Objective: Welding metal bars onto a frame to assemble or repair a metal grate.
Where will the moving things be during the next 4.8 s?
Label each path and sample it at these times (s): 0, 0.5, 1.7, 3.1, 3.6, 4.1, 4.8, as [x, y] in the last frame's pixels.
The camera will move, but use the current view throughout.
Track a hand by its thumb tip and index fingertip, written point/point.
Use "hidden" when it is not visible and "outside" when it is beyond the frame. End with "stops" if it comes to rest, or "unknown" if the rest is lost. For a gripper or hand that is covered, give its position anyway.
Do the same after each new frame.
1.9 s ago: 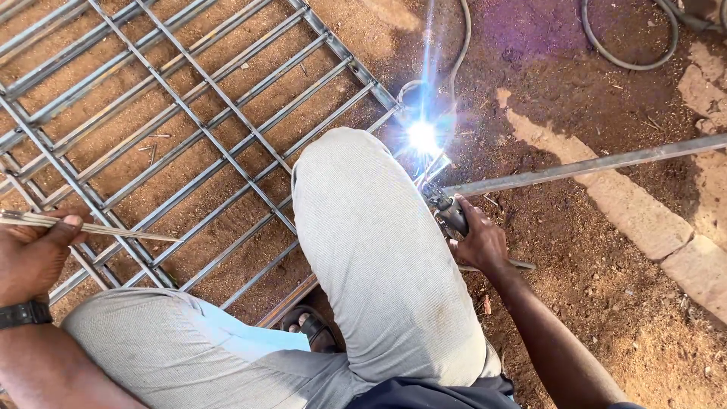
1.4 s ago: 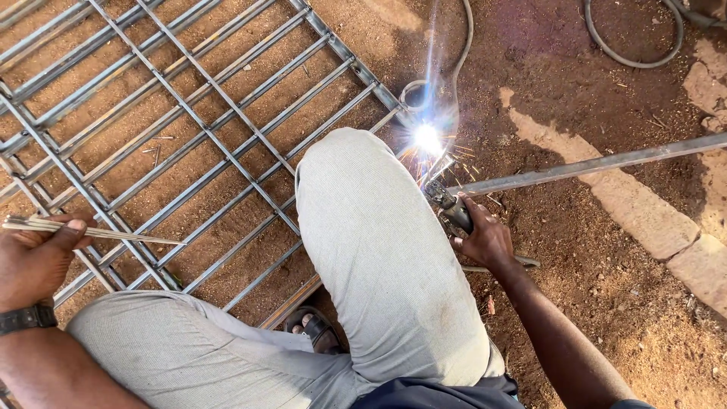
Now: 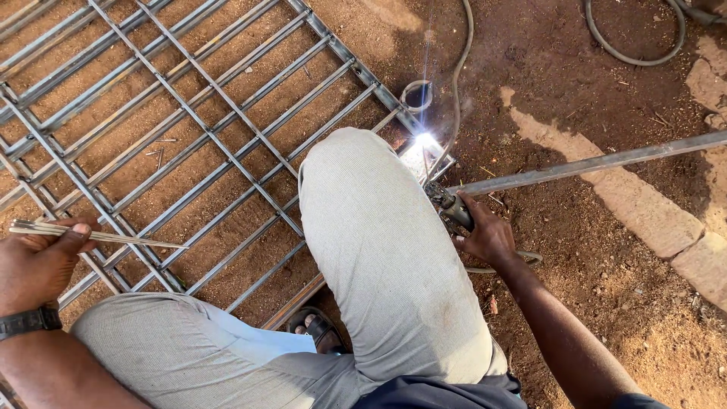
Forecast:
black welding electrode holder with cable: [450, 207] [438, 184] [428, 176] [435, 174] [440, 172] [515, 92] [293, 118]
bundle of thin welding rods: [95, 235] [100, 232] [113, 232] [117, 228] [119, 227] [159, 210] [154, 190]
left hand: [84, 227]/[88, 227] [86, 222]/[88, 224] [99, 226]/[102, 224] [101, 223]/[106, 218] [105, 224]/[108, 217] [147, 198]/[148, 212] [149, 176]/[148, 177]
right hand: [448, 244]/[463, 191] [432, 219]/[455, 168] [418, 205]/[437, 159] [426, 206]/[448, 156] [433, 204]/[455, 156] [526, 105]/[511, 98] [292, 89]/[294, 97]

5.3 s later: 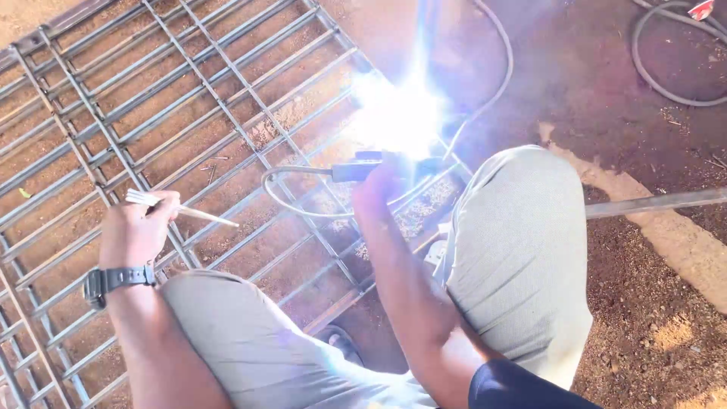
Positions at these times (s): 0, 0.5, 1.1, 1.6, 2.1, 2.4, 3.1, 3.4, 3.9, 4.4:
black welding electrode holder with cable: [375, 170] [385, 178] [388, 180] [390, 180] [392, 180] [393, 180] [381, 161] stops
bundle of thin welding rods: [182, 209] [195, 210] stops
left hand: [172, 198]/[176, 197] [187, 202]/[183, 208] [192, 200]/[190, 203] [189, 200]/[190, 203] [191, 199]/[192, 200] [194, 200]/[196, 200] [190, 203]/[189, 201] [189, 205]/[191, 204] [180, 202]/[178, 200] [176, 193]/[176, 195]
right hand: [389, 155]/[391, 158] [393, 160]/[414, 170] [393, 161]/[412, 167] [398, 161]/[410, 164] [396, 159]/[409, 162] [396, 159]/[411, 163] [386, 141]/[398, 149] [384, 137]/[401, 144] [384, 137]/[396, 138] [387, 142]/[404, 146]

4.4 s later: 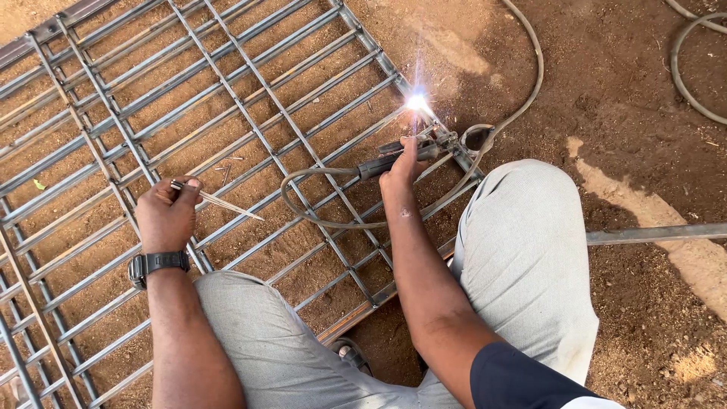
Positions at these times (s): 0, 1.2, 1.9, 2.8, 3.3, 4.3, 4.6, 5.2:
black welding electrode holder with cable: [401, 159] [391, 159] [376, 136] [373, 138] [371, 139] [356, 121] stops
right hand: [404, 141]/[420, 147] [397, 141]/[399, 143] [377, 118]/[392, 127] [373, 122]/[389, 130] [368, 123]/[389, 132] [356, 102]/[378, 113] stops

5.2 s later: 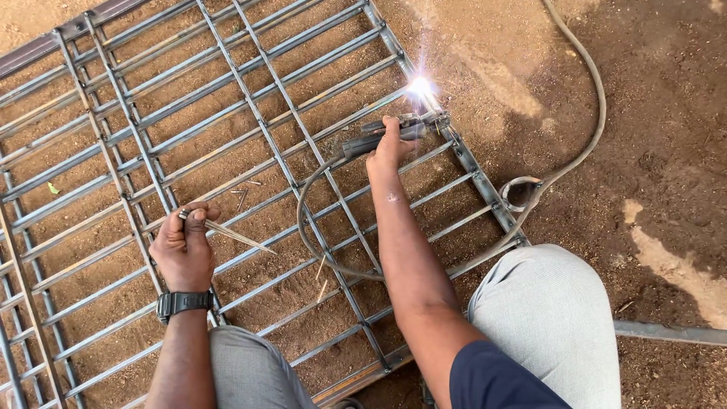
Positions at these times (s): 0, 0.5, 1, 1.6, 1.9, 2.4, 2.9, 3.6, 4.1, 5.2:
black welding electrode holder with cable: [389, 136] [388, 138] [386, 139] [387, 124] [391, 119] [375, 89] [381, 95] stops
bundle of thin welding rods: [225, 232] [225, 232] [225, 234] [223, 217] [228, 206] [251, 268] [249, 276] stops
left hand: [198, 208]/[204, 207] [200, 209]/[206, 208] [200, 209]/[207, 209] [229, 213]/[238, 216] [233, 220]/[228, 221] [262, 242]/[241, 257] [263, 245]/[239, 265] stops
right hand: [386, 119]/[408, 128] [386, 120]/[406, 128] [383, 122]/[406, 128] [382, 104]/[393, 111] [387, 100]/[388, 97] [370, 65]/[387, 78] [380, 73]/[399, 90] stops

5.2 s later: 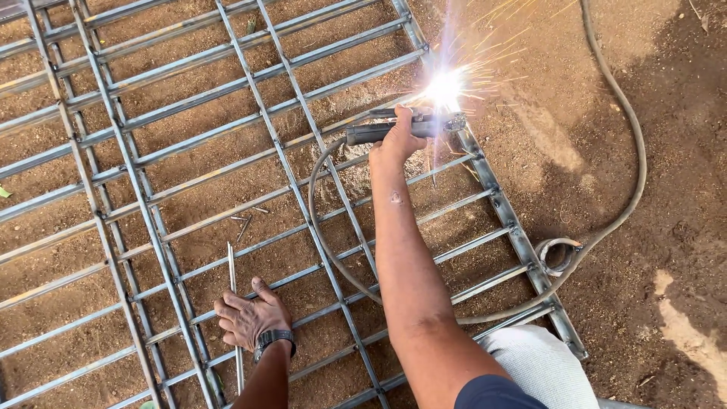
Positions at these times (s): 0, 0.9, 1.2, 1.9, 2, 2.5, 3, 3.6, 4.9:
black welding electrode holder with cable: [401, 130] [393, 106] [399, 101] [397, 102] [398, 103] [397, 102] [398, 99] [384, 70] [389, 68]
left hand: [254, 279]/[224, 294] [257, 279]/[227, 297] [257, 281]/[226, 298] [257, 281]/[226, 297] [258, 281]/[227, 297] [258, 281]/[229, 297] [259, 280]/[231, 296] [265, 283]/[235, 299] [269, 283]/[237, 299]
right hand: [399, 108]/[421, 120] [392, 83]/[410, 96] [400, 76]/[409, 77] [395, 81]/[414, 94] [394, 80]/[413, 93] [394, 79]/[414, 89] [394, 83]/[411, 90] [384, 42]/[400, 62] [388, 42]/[397, 43]

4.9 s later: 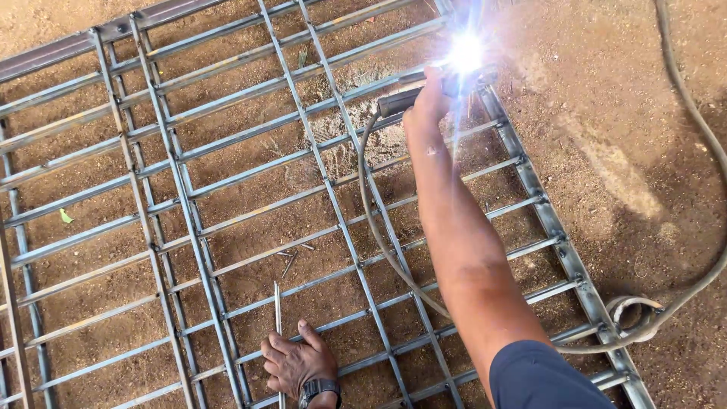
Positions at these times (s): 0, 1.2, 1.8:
right hand: [430, 69]/[439, 68] [427, 70]/[448, 75] [435, 73]/[451, 77]

